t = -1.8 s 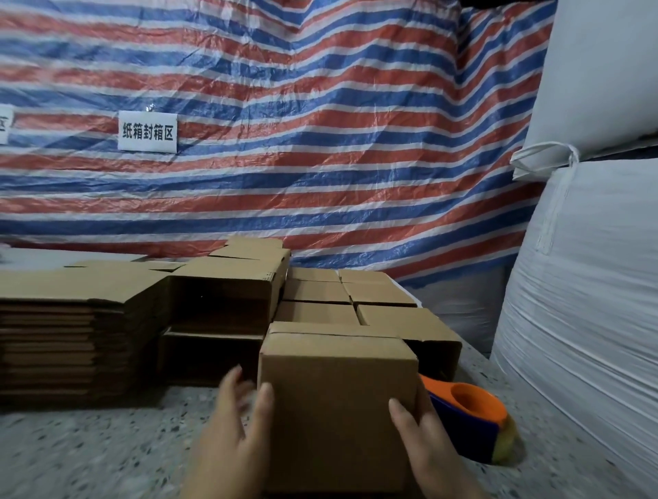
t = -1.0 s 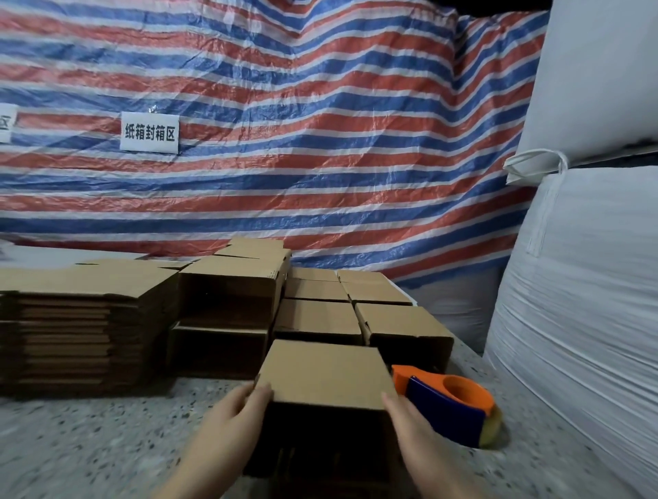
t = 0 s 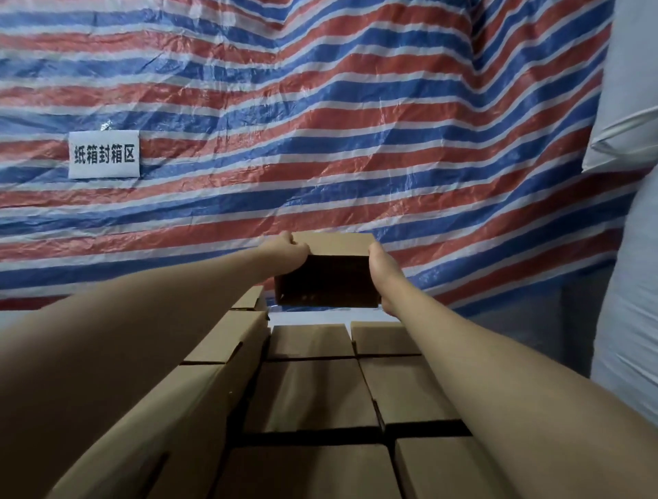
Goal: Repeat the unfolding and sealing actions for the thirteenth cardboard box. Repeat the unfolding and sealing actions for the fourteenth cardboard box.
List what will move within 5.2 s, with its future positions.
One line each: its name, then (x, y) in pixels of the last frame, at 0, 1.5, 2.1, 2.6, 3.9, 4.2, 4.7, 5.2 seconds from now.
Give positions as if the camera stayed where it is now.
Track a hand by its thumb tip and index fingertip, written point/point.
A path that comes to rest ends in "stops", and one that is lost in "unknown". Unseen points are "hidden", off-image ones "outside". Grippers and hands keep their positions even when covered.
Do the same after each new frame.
small brown cardboard box: (327, 270) (301, 336) stops
left hand: (304, 245)/(295, 241) outside outside unknown
right hand: (370, 243)/(363, 260) (285, 210)/(297, 256) (72, 244)/(120, 345) outside unknown

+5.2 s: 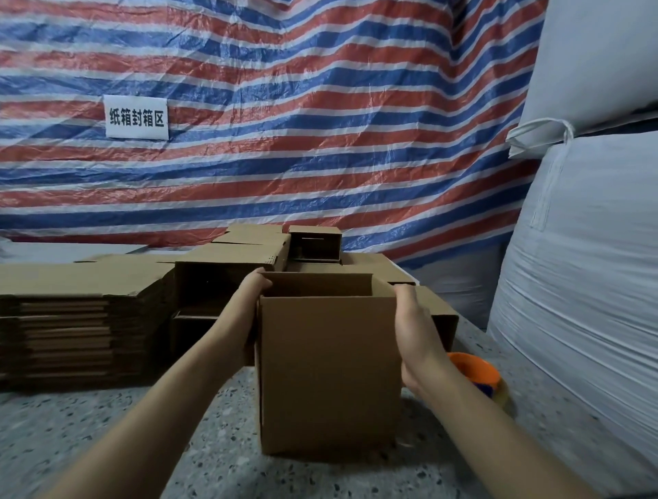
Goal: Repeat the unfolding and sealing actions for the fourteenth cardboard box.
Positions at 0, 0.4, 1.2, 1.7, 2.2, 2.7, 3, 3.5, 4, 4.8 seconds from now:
small brown cardboard box: (329, 365) (331, 365) (327, 366) (326, 369) (325, 368) (325, 374) (326, 375) (326, 376) (327, 382) (327, 386)
orange and blue tape dispenser: (478, 377) (478, 377) (478, 377) (478, 377) (478, 377) (478, 377) (478, 377) (478, 377) (478, 377) (443, 384)
left hand: (272, 278)/(284, 285) (271, 279)/(286, 278) (282, 302)/(270, 283) (286, 313)/(296, 313) (257, 298)/(290, 314) (281, 305)/(294, 304) (280, 312)/(290, 308) (282, 313)/(266, 268) (307, 302)/(309, 286) (370, 332)/(358, 301)
right hand: (394, 280)/(369, 316) (398, 299)/(369, 318) (396, 299)/(372, 327) (398, 296)/(362, 316) (385, 310)/(378, 335) (385, 304)/(358, 318) (392, 287)/(359, 297) (380, 309)/(367, 299) (373, 309)/(370, 318) (415, 354)/(447, 358)

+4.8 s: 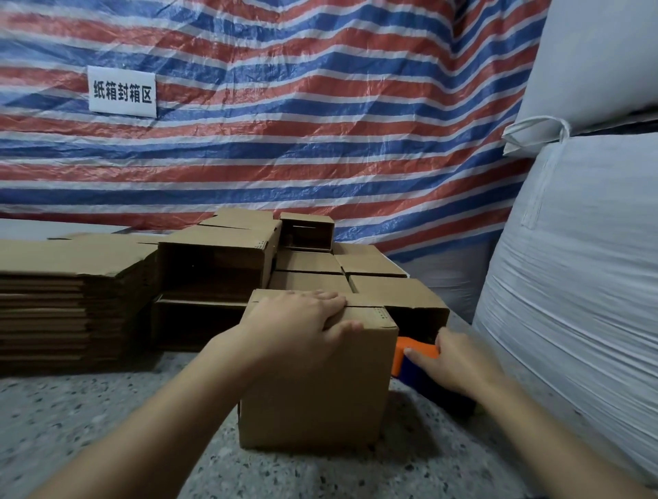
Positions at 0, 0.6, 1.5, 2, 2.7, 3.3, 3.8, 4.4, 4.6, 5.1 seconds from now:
small brown cardboard box: (317, 376) (312, 373) (313, 364) stops
orange and blue tape dispenser: (432, 376) (434, 272) (345, 253) (341, 253) (365, 257) (343, 262) (334, 263) stops
left hand: (362, 321)/(350, 290) (360, 313)/(348, 291) (272, 225)/(292, 262) (280, 251)/(291, 254) (251, 258)/(268, 258) (231, 279)/(235, 307) (237, 305)/(236, 337) (239, 290)/(252, 292) (278, 308)/(285, 297) (299, 318)/(281, 267)
right hand: (405, 346)/(436, 350) (431, 238)/(445, 288) (323, 206)/(339, 237) (331, 215)/(339, 238) (354, 217)/(358, 243) (320, 229)/(335, 248) (309, 234)/(329, 253) (308, 233)/(323, 247) stops

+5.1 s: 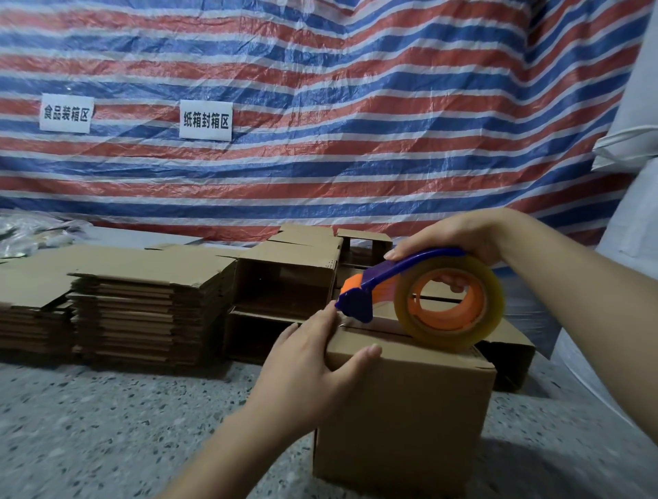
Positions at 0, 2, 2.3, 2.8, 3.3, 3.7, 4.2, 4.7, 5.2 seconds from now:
orange and blue tape dispenser: (430, 295) (575, 333) (623, 335) (635, 353) (586, 391) (520, 409) (594, 438) stops
left hand: (380, 350)/(357, 291) (505, 388)/(439, 331) (508, 383)/(460, 319) (495, 378)/(465, 342) (499, 372)/(489, 333) (513, 377)/(488, 345) (514, 379)/(495, 345) (518, 381)/(485, 355) (521, 380)/(495, 327)
right hand: (388, 258)/(400, 273) (509, 314)/(512, 322) (578, 299)/(573, 306) (570, 337)/(589, 350) (535, 397)/(561, 377) (484, 417)/(515, 417) (477, 342)/(474, 384) (465, 353)/(439, 368) (508, 357)/(480, 347)

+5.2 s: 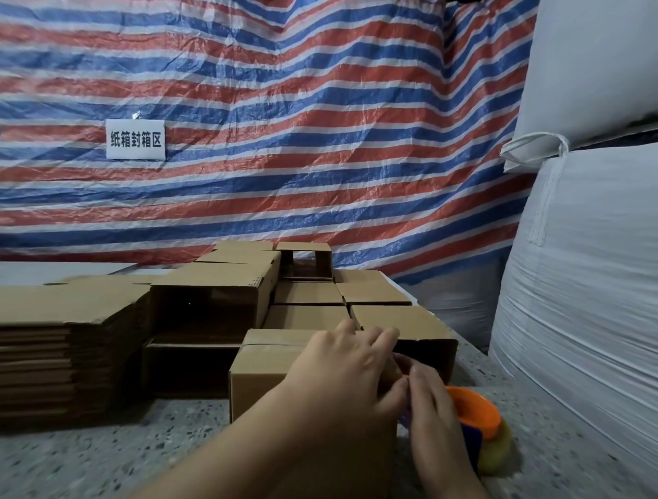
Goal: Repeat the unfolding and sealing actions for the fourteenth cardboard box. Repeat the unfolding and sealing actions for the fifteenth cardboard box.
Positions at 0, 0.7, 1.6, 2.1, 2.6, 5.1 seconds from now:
small brown cardboard box: (311, 417) (308, 414) (330, 348) (326, 245) (309, 269) (300, 267)
small brown cardboard box: (62, 301) (62, 301) (62, 301) hidden hidden (61, 201)
left hand: (415, 378)/(401, 329) (235, 349)/(238, 340) (259, 314)/(251, 301) (303, 223)/(303, 224) (296, 254)/(287, 257) (21, 183)/(12, 175)
right hand: (413, 357)/(389, 350) (357, 399)/(374, 351) (393, 317)/(373, 322) (360, 218)/(348, 230) (337, 252)/(325, 265) (304, 230)/(299, 253)

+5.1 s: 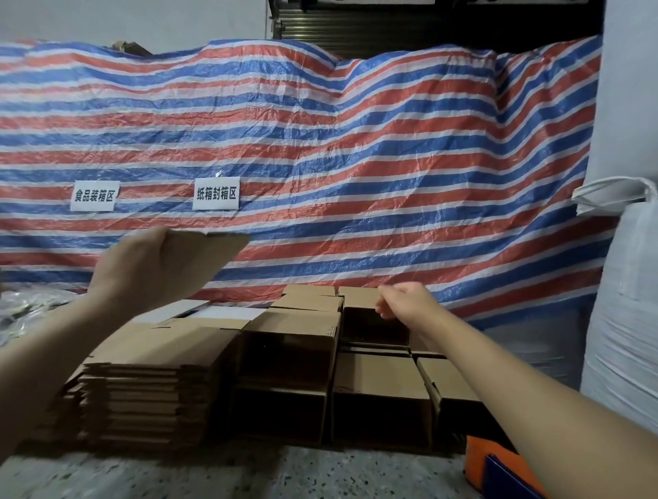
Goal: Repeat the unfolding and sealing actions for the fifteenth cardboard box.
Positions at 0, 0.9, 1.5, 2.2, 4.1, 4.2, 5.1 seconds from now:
small brown cardboard box: (190, 262) (388, 361) (381, 458) (396, 457) hidden hidden (381, 471)
left hand: (171, 251)/(165, 245) (331, 279)/(305, 271) (324, 358)/(294, 351) (325, 346)/(289, 333) unknown
right hand: (380, 286)/(375, 308) (462, 271)/(454, 296) (488, 347)/(439, 358) (475, 353)/(440, 392) unknown

